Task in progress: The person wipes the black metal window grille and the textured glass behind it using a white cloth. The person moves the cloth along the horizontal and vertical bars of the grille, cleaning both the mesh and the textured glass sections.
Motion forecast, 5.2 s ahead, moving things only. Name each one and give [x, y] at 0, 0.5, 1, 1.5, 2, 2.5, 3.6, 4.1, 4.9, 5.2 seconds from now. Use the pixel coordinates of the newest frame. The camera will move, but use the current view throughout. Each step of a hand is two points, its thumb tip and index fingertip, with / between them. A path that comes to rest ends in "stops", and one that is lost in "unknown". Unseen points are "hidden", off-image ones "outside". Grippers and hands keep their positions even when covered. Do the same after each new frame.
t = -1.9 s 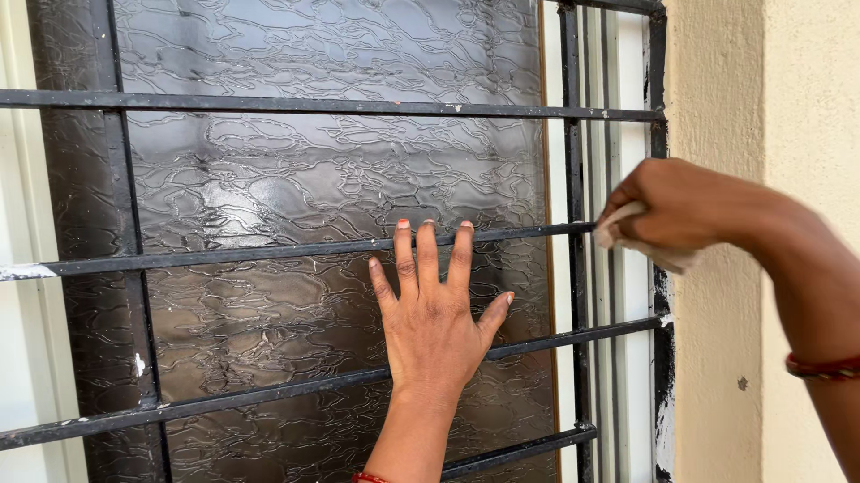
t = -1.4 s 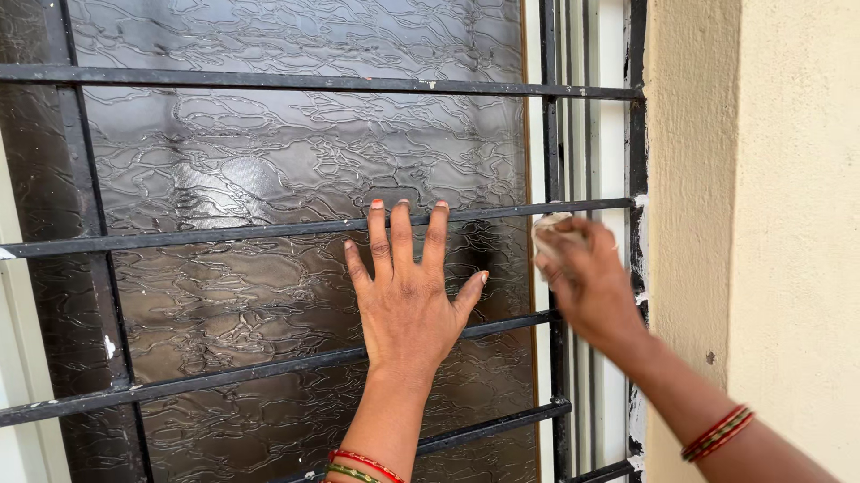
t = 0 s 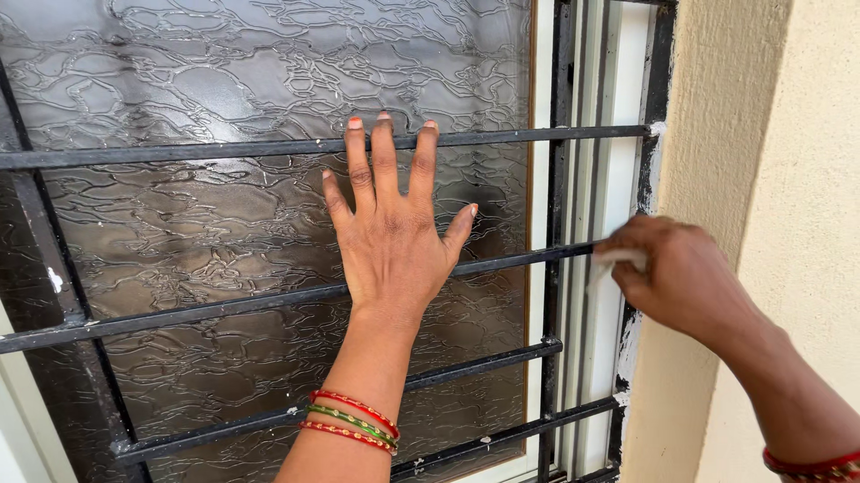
small white cloth: [613, 262] [607, 243] [623, 249] [465, 274] [470, 277] [455, 240] [277, 301] [70, 337] [45, 319] outside
left hand: [473, 209]/[427, 126] [487, 280]/[442, 221] [486, 279]/[435, 224] [459, 296]/[425, 219] [259, 327]/[197, 281] [252, 325]/[197, 290] outside outside outside outside
right hand: [622, 266]/[602, 259] [622, 245]/[612, 231] [631, 237]/[600, 233] [491, 266]/[460, 251] [446, 269]/[453, 254] [443, 239]/[436, 221] [256, 288]/[271, 285] [72, 339]/[74, 321] [49, 316]/[42, 294] outside

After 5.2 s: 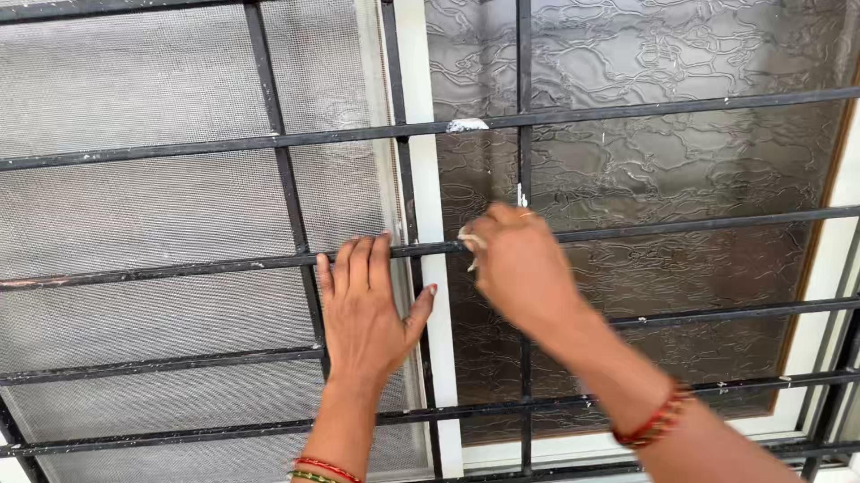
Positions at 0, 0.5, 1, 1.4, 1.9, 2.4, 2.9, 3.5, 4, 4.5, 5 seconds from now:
small white cloth: [473, 246] [509, 234] [399, 224] [444, 245] [426, 411] [450, 412] [519, 301] [484, 405] [472, 425] [497, 407] [554, 396]
left hand: [430, 287]/[380, 236] [435, 286]/[378, 240] [429, 308]/[377, 239] [389, 312]/[377, 237] [383, 311]/[381, 241] [396, 318]/[395, 239] [437, 318]/[395, 242] [423, 297]/[396, 241] [418, 295]/[396, 242] [407, 292]/[396, 244] [512, 371]/[491, 320]
right hand: [480, 240]/[466, 225] [512, 245]/[503, 237] [408, 223]/[391, 207] [443, 254]/[428, 238] [449, 416]/[421, 408] [484, 415]/[450, 401] [526, 329]/[507, 309] [494, 401]/[477, 389] [494, 435]/[476, 436] [522, 433]/[492, 401] [565, 407]/[561, 396]

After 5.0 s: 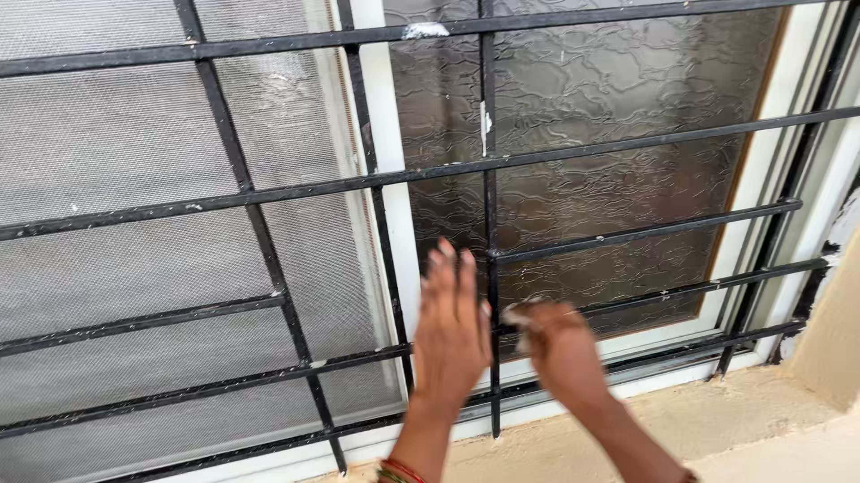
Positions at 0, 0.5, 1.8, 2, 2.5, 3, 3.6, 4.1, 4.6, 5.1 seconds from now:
small white cloth: [520, 319] [583, 303] [536, 249] [603, 237] [619, 235] [647, 229] [666, 228] [761, 208] [824, 204] [795, 198]
left hand: [483, 297]/[460, 250] [507, 348]/[477, 306] [509, 344]/[478, 309] [509, 342]/[475, 311] [506, 338]/[477, 313] [500, 340]/[467, 303] [674, 266]/[655, 216] [682, 254]/[646, 219] stops
right hand: [531, 327]/[527, 318] [591, 306]/[577, 289] [537, 268]/[539, 237] [589, 249]/[592, 224] [527, 254]/[532, 222] [642, 231]/[648, 218] [663, 229]/[664, 215] [754, 223]/[765, 190] [843, 210]/[814, 185] [804, 206]/[790, 191]

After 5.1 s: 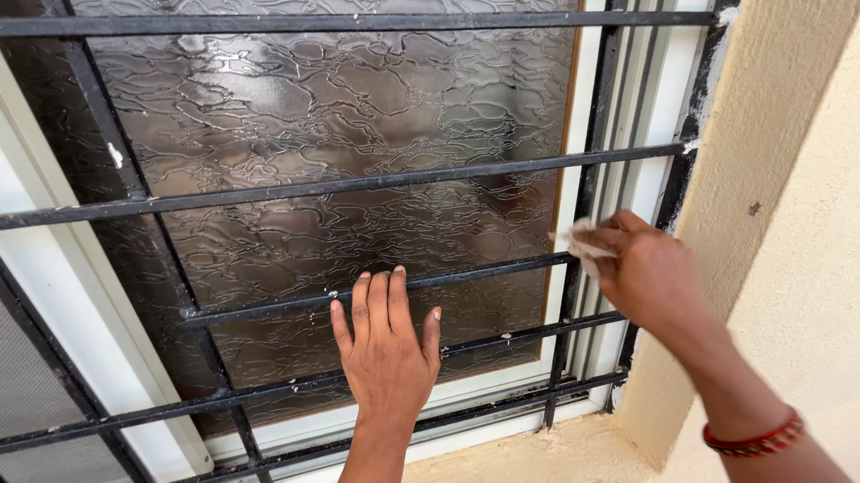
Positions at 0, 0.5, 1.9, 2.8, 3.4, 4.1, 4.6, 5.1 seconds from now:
small white cloth: [583, 247] [565, 297] [613, 319] [516, 323] [540, 330] [372, 372] [349, 366] [273, 391]
left hand: [436, 309]/[400, 271] [442, 315]/[396, 269] [461, 367]/[428, 336] [460, 370]/[425, 333] [408, 392]/[387, 336] [284, 429]/[255, 371] [215, 430]/[168, 391] [202, 446]/[166, 391]
right hand: [590, 257]/[581, 238] [571, 314]/[566, 291] [638, 336]/[618, 307] [526, 344]/[503, 318] [534, 341]/[519, 324] [358, 398]/[327, 363] [348, 379]/[364, 354] [305, 415]/[286, 377]

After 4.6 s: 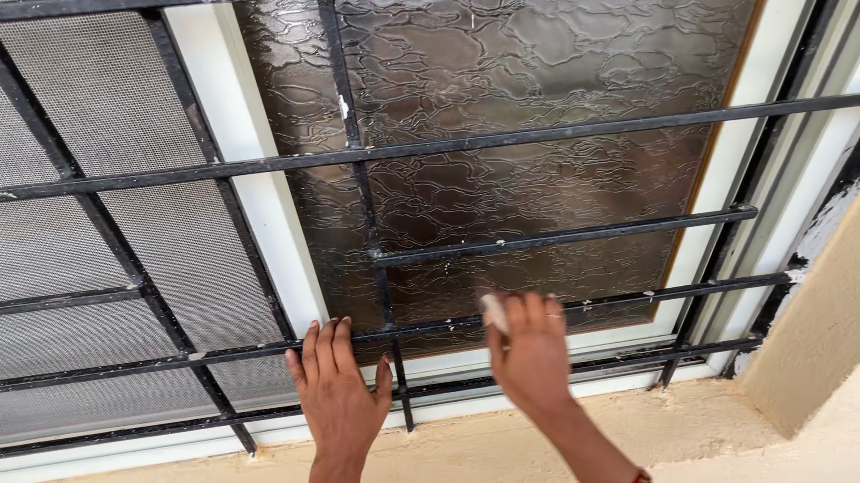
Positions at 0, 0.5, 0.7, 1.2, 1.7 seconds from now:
small white cloth: [494, 313] [424, 330] [511, 316] [396, 329] [380, 356]
left hand: [381, 358]/[343, 323] [370, 371]/[341, 323] [350, 380]/[326, 331] [305, 394]/[270, 340] [288, 413]/[261, 340]
right hand: [494, 324]/[508, 302] [455, 352]/[435, 318] [529, 342]/[522, 304] [411, 357]/[388, 322] [406, 391]/[385, 362]

